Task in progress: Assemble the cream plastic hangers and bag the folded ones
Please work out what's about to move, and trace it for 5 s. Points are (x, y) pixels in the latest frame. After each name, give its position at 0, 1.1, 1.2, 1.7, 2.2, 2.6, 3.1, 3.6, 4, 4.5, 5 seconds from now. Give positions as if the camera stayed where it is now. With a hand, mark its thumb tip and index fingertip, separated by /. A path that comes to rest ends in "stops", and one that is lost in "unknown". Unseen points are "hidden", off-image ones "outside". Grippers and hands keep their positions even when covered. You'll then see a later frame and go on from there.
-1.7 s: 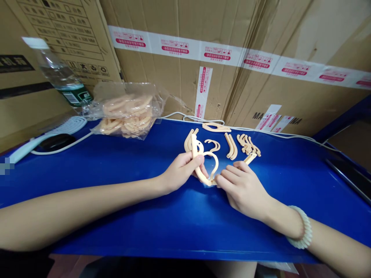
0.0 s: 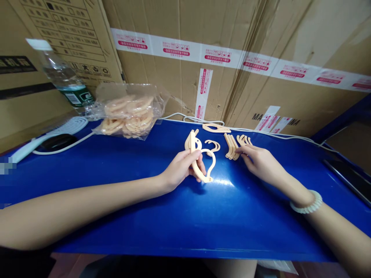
cream folding hanger body: (197, 165) (203, 152) (206, 153) (205, 153) (205, 155) (209, 161) (212, 172) (212, 174) (206, 164) (186, 177) (189, 173)
cream hanger end piece: hidden (213, 148) (214, 151) (213, 165) (232, 162) (237, 178) (236, 190) (233, 190) (234, 168) (256, 141) (251, 146)
cream hanger hook: (213, 158) (217, 185) (217, 185) (215, 185) (207, 187) (206, 192) (202, 191) (198, 189) (195, 188) (203, 175) (208, 173)
left hand: (204, 150)/(200, 161) (204, 156)/(204, 168) (205, 158)/(205, 169) (204, 157)/(209, 163) (203, 158)/(210, 154) (205, 166)/(211, 158) (207, 171)/(205, 172) (204, 172)/(201, 176) (208, 163)/(204, 172) (206, 151)/(204, 157) (204, 150)/(201, 153)
right hand: (242, 154)/(235, 154) (225, 182)/(215, 158) (225, 184)/(216, 157) (228, 176)/(220, 154) (230, 160)/(229, 154) (227, 164)/(218, 162) (219, 175)/(214, 184) (215, 179)/(218, 189) (228, 168)/(223, 174) (256, 139)/(250, 139) (258, 146)/(246, 145)

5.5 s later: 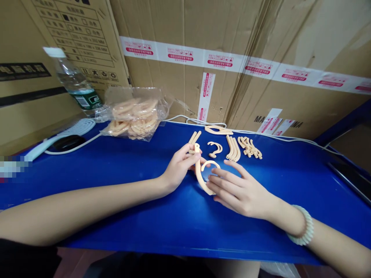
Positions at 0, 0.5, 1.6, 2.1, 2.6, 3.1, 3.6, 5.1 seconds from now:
cream folding hanger body: (199, 171) (208, 169) (197, 161) (196, 155) (186, 136) (180, 140) (181, 138) (191, 141)
cream hanger hook: (213, 164) (230, 159) (234, 166) (231, 172) (233, 160) (234, 157) (215, 149) (213, 142)
left hand: (204, 153)/(200, 153) (205, 161)/(205, 146) (215, 181)/(210, 183) (215, 182)/(208, 184) (183, 144)/(188, 148) (186, 151)/(188, 152) (193, 157)/(202, 148) (195, 156)/(201, 154)
right hand: (218, 192)/(210, 188) (219, 185)/(217, 181) (218, 190)/(221, 184) (220, 186)/(222, 181) (225, 171)/(226, 168) (226, 164)/(227, 163) (212, 156)/(212, 154) (251, 154)/(245, 151)

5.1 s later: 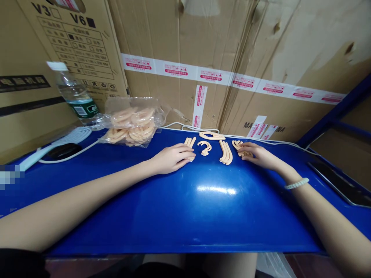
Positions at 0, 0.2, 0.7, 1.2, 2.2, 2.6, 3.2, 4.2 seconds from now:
cream folding hanger body: (212, 135) (212, 135) (212, 135) (212, 135) (215, 136) (215, 133) (217, 166) (210, 163)
left hand: (190, 159)/(196, 157) (190, 159)/(196, 157) (191, 158)/(195, 154) (190, 155)/(192, 151) (212, 140)/(211, 136) (209, 135)/(208, 135) (213, 163)/(213, 169) (205, 169)/(200, 153)
right hand: (241, 156)/(236, 154) (241, 155)/(236, 150) (225, 166)/(221, 164) (216, 176)/(213, 175) (220, 179)/(215, 178) (220, 179)/(215, 178) (224, 164)/(222, 158) (218, 168)/(219, 167)

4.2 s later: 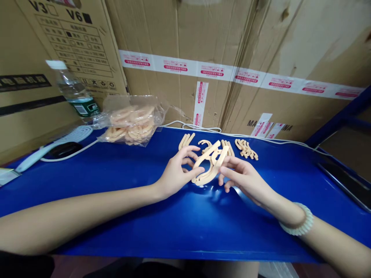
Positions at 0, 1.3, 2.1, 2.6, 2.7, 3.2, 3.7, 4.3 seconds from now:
cream folding hanger body: (209, 164) (189, 164) (193, 196) (190, 201) (190, 200) (188, 181) (186, 176) (190, 175)
cream hanger end piece: hidden (250, 140) (240, 171) (243, 201) (243, 202) (262, 128) (257, 151) (252, 154)
cream curved hanger arm: (216, 170) (219, 172) (209, 176) (209, 182) (209, 182) (193, 175) (196, 176) (203, 171)
left hand: (204, 170)/(199, 153) (195, 155)/(193, 163) (208, 176)/(208, 184) (209, 180)/(198, 190) (209, 180)/(199, 190) (208, 167)/(204, 176) (200, 162)/(205, 164) (197, 153)/(206, 154)
right hand: (218, 170)/(218, 168) (232, 152)/(235, 153) (219, 173)/(214, 174) (218, 185)/(215, 193) (218, 185)/(217, 195) (253, 140)/(249, 134) (256, 149)/(250, 149) (204, 205)/(196, 204)

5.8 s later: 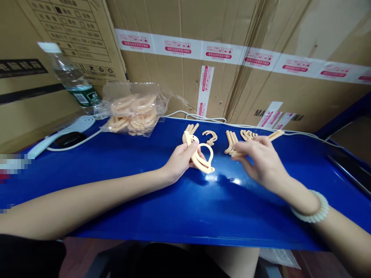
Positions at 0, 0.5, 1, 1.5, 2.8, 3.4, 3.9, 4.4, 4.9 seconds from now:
cream folding hanger body: (195, 157) (196, 158) (196, 156) (196, 152) (204, 147) (204, 148) (206, 150) (205, 151) (213, 166)
cream curved hanger arm: (255, 144) (240, 144) stops
cream hanger end piece: hidden hidden hidden hidden (212, 142) (212, 143) (216, 158) (236, 160) (236, 180)
cream hanger hook: (210, 151) (210, 151) (210, 149) (211, 148) (216, 162) (217, 176) (218, 176) (207, 178) (201, 182)
left hand: (200, 139)/(200, 151) (201, 140)/(201, 153) (202, 151)/(200, 150) (203, 155)/(202, 148) (206, 151)/(211, 145) (206, 152)/(208, 144) (208, 155)/(211, 148) (205, 153)/(210, 148) (206, 166)/(206, 166)
right hand: (237, 153)/(230, 151) (243, 150)/(240, 152) (243, 153)/(238, 148) (239, 154)/(235, 149) (218, 178)/(210, 152) (222, 166)/(218, 166) (231, 156)/(223, 146) (230, 150)/(227, 147) (219, 168)/(219, 175)

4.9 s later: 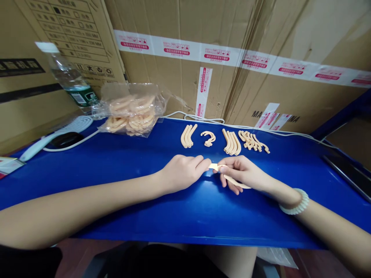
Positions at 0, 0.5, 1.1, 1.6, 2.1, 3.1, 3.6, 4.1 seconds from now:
cream folding hanger body: (211, 166) (207, 166) (188, 165) (192, 163) (191, 164) (196, 148) (185, 153) (178, 138)
cream hanger end piece: (233, 180) (224, 172) (259, 130) (255, 142) stops
cream hanger hook: (199, 182) (192, 185) (201, 163) (207, 160) (204, 159) (230, 156) stops
left hand: (204, 166)/(204, 166) (203, 166)/(199, 170) (198, 145)/(200, 146) (198, 144)/(196, 145) (202, 145)/(196, 145) (215, 175)/(213, 173) (216, 177)/(205, 178) (206, 162)/(204, 165)
right hand: (216, 168)/(217, 175) (214, 175)/(219, 185) (254, 131)/(252, 132) (265, 142)/(254, 141) (211, 182)/(204, 172) (213, 177)/(219, 176) (214, 181)/(215, 175) (219, 169)/(220, 164)

